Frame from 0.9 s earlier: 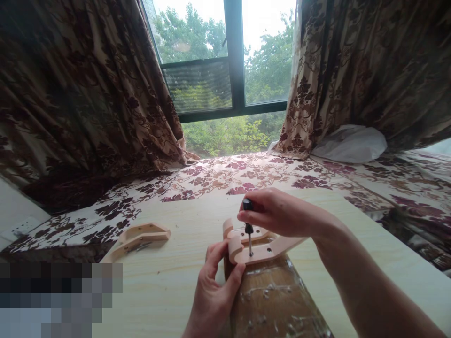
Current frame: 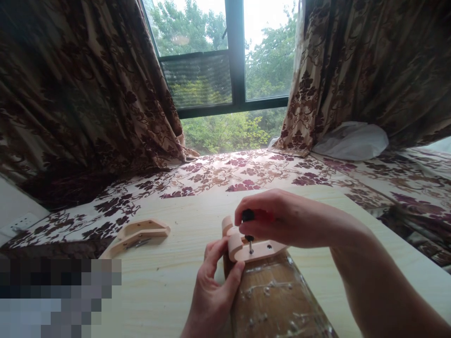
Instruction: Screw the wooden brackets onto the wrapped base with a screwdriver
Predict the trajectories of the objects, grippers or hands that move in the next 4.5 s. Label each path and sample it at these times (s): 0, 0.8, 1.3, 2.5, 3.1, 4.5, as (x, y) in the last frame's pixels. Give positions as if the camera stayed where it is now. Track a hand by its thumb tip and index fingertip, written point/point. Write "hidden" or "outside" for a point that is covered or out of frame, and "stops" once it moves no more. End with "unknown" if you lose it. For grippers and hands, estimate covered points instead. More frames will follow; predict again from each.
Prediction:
left hand: (241, 261)/(236, 241) (242, 259)/(237, 240) (241, 259)/(237, 240) (240, 259)/(236, 241) (241, 259)/(236, 240) (239, 260)/(230, 234)
right hand: (244, 229)/(243, 232) (239, 214)/(252, 220) (240, 227)/(250, 230) (244, 223)/(253, 229) (248, 217)/(256, 223) (250, 222)/(249, 224)

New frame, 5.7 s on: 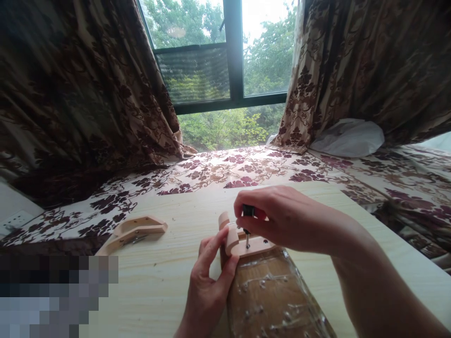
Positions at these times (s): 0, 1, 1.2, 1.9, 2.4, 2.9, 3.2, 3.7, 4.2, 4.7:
small black-handled screwdriver: (247, 223) (244, 223) (239, 239) (241, 232) (242, 241) (241, 229) (243, 229) (240, 239) (241, 240) (244, 227)
plastic-wrapped brown base with wooden brackets: (268, 284) (258, 280) (260, 276) stops
left hand: (233, 255)/(226, 230) (291, 333)/(283, 296) (297, 322)/(279, 275) (297, 321)/(279, 273) (289, 301)/(279, 272) (288, 302)/(280, 271) (291, 302)/(279, 270) (289, 301)/(279, 270) (302, 311)/(281, 270) (304, 316)/(281, 270)
right hand: (243, 219)/(252, 225) (243, 224)/(247, 220) (238, 230)/(245, 231) (246, 230)/(250, 235) (245, 230)/(253, 235) (246, 229)/(248, 230) (243, 226)/(249, 231) (245, 228)/(253, 235) (246, 228)/(254, 236) (245, 224)/(253, 229)

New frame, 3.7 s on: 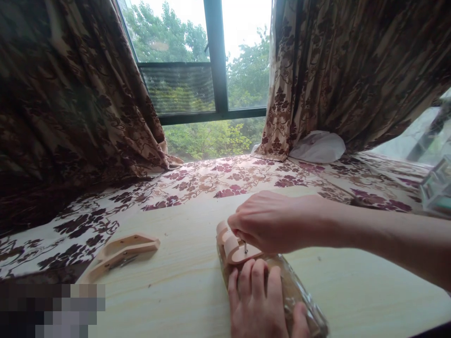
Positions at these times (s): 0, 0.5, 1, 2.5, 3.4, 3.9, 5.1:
small black-handled screwdriver: (245, 243) (245, 244) (246, 232) (246, 241) (245, 235) (246, 242) (247, 242)
left hand: (289, 296)/(278, 270) (301, 300)/(279, 269) (303, 304)/(279, 269) (299, 300)/(280, 270) (297, 298)/(281, 270) (294, 299)/(279, 269) (288, 299)/(280, 270)
right hand: (248, 232)/(255, 239) (249, 233)/(256, 239) (248, 229)/(254, 233) (247, 232)/(255, 238) (244, 221)/(251, 226) (246, 230)/(249, 236) (247, 232)/(251, 236)

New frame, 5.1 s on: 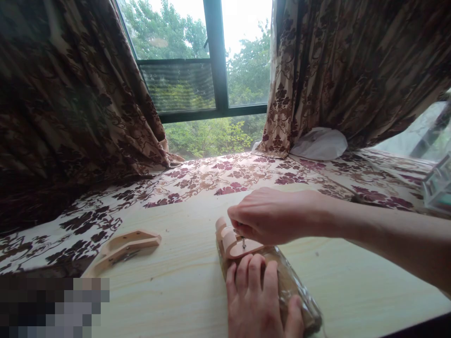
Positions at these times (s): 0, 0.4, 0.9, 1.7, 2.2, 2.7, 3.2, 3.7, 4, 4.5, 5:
small black-handled screwdriver: (243, 238) (244, 230) (245, 227) (242, 229) (244, 231) (245, 229) (242, 228) (244, 229) (244, 228) (243, 226) (242, 231)
left hand: (284, 292)/(276, 264) (285, 292)/(276, 265) (286, 291)/(276, 264) (287, 291)/(276, 264) (288, 291)/(276, 264) (288, 291)/(277, 264) (287, 292)/(277, 265) (288, 292)/(276, 265) (289, 294)/(276, 265) (291, 294)/(277, 265) (301, 317)/(276, 269)
right hand: (243, 228)/(248, 231) (247, 230)/(249, 232) (242, 223)/(247, 223) (245, 227)/(248, 230) (238, 217)/(252, 222) (238, 214)/(250, 219) (244, 221)/(247, 227) (249, 224)/(252, 229) (241, 217)/(250, 222) (245, 221)/(248, 227) (242, 225)/(245, 230)

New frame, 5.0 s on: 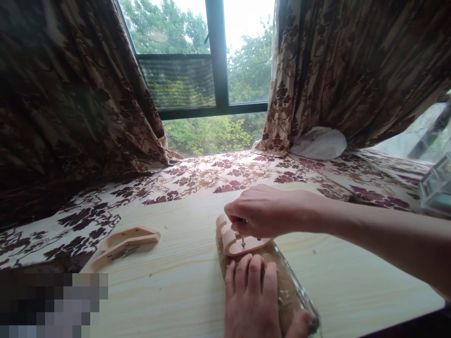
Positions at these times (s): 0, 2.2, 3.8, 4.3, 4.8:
small black-handled screwdriver: (242, 228) (242, 269) (240, 266) (242, 254) (242, 260)
plastic-wrapped brown base with wooden brackets: (259, 273) (257, 301) stops
left hand: (298, 312)/(274, 266) (283, 301)/(289, 297) stops
right hand: (242, 222)/(244, 228) (241, 258)/(255, 267) (223, 251)/(240, 247) (229, 237)/(245, 240) (231, 249)/(244, 251)

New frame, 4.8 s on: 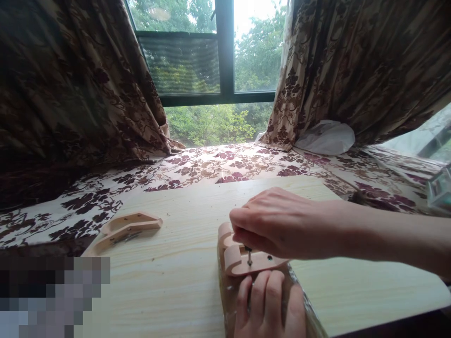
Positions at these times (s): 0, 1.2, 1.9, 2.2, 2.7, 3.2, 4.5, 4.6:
small black-handled screwdriver: (249, 249) (249, 261) (250, 244) (253, 242) (250, 242) (250, 255) (248, 262) (248, 263)
right hand: (238, 237)/(251, 239) (246, 250)/(259, 255) (242, 234)/(256, 238) (248, 245)/(266, 246) (240, 225)/(257, 230) (248, 243)/(263, 251) (248, 253)/(261, 261) (243, 248)/(256, 254)

